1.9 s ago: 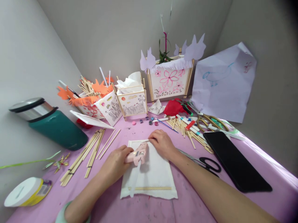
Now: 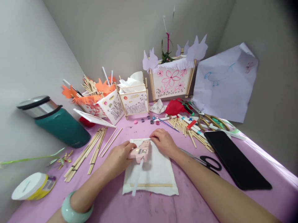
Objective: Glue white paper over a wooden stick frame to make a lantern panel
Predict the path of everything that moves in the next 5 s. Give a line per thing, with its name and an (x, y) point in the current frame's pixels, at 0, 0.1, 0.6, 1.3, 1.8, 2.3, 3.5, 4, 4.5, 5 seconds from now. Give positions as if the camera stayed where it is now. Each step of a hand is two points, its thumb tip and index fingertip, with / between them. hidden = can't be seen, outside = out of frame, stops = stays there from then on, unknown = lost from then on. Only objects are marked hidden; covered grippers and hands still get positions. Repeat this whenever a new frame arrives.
pink hot glue gun: (142, 152) (141, 151) (143, 152) (141, 150) (141, 150) (137, 155) (95, 155) stops
left hand: (132, 155)/(137, 152) (133, 154)/(137, 152) (134, 155)/(138, 151) (134, 154)/(138, 151) (133, 155)/(137, 152) (126, 157)/(134, 151) (133, 153)/(136, 145) (149, 154)/(147, 142) (151, 155)/(147, 143) (149, 154)/(145, 145)

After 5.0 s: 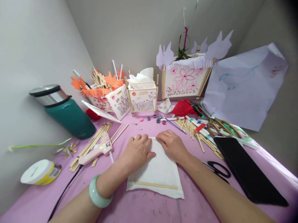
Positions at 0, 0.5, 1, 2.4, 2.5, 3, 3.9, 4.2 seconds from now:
left hand: (154, 153)/(150, 144) (154, 153)/(150, 143) (155, 153)/(150, 144) (153, 153)/(152, 142) (154, 153)/(153, 141) (153, 153)/(152, 142) (150, 151)/(149, 143) (147, 150)/(146, 141)
right hand: (160, 139)/(156, 140) (158, 136)/(156, 138) (158, 137)/(157, 139) (162, 140)/(155, 140) (160, 141)/(155, 141) (167, 138)/(158, 137) (167, 139)/(163, 142) (165, 137)/(162, 137)

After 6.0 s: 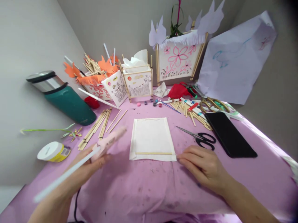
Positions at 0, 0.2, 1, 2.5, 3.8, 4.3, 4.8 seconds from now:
pink hot glue gun: hidden (136, 159) (156, 160) (148, 162) (126, 164) (122, 166) (115, 167)
right hand: (183, 161)/(178, 161) (182, 166)/(178, 167) (183, 165)/(184, 170) (183, 166)/(183, 170) stops

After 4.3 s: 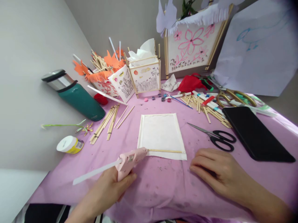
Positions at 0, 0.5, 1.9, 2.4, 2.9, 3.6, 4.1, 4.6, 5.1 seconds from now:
pink hot glue gun: (130, 161) (123, 162) (119, 172) (100, 126) (97, 132) stops
left hand: (136, 173)/(137, 166) (129, 173)/(126, 182) (122, 182)/(122, 180) (102, 134)/(94, 126) (133, 148)/(135, 146) (156, 152)/(160, 150) (154, 152)/(158, 151) (156, 149)/(158, 152) (156, 148)/(158, 152)
right hand: (194, 167)/(194, 170) (193, 167)/(194, 170) (194, 167)/(192, 168) (193, 168)/(191, 168) (188, 164)/(184, 163) (183, 158)/(181, 161) (186, 161)/(185, 159) (188, 157)/(186, 157) (187, 149)/(186, 153)

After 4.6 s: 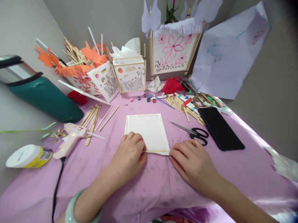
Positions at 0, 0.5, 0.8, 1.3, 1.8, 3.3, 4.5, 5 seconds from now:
left hand: (142, 151)/(145, 153) (142, 149)/(145, 153) (142, 148)/(145, 151) (143, 148)/(145, 150) (124, 155)/(123, 152) (121, 159)/(126, 160) (121, 146)/(120, 142) unknown
right hand: (172, 155)/(170, 155) (171, 148)/(171, 151) (171, 146)/(170, 147) (155, 157)/(149, 155) stops

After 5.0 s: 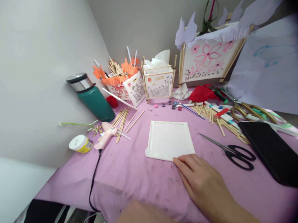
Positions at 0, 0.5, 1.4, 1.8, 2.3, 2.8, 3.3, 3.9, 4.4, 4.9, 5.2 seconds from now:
right hand: (183, 167)/(174, 163) (183, 168)/(174, 163) (155, 157)/(155, 159) (154, 158)/(154, 161) (152, 159)/(150, 158) (152, 155)/(153, 158) (153, 153)/(153, 157) (154, 153)/(155, 151) (164, 146)/(161, 148) (172, 176)/(166, 163) (173, 168)/(170, 158)

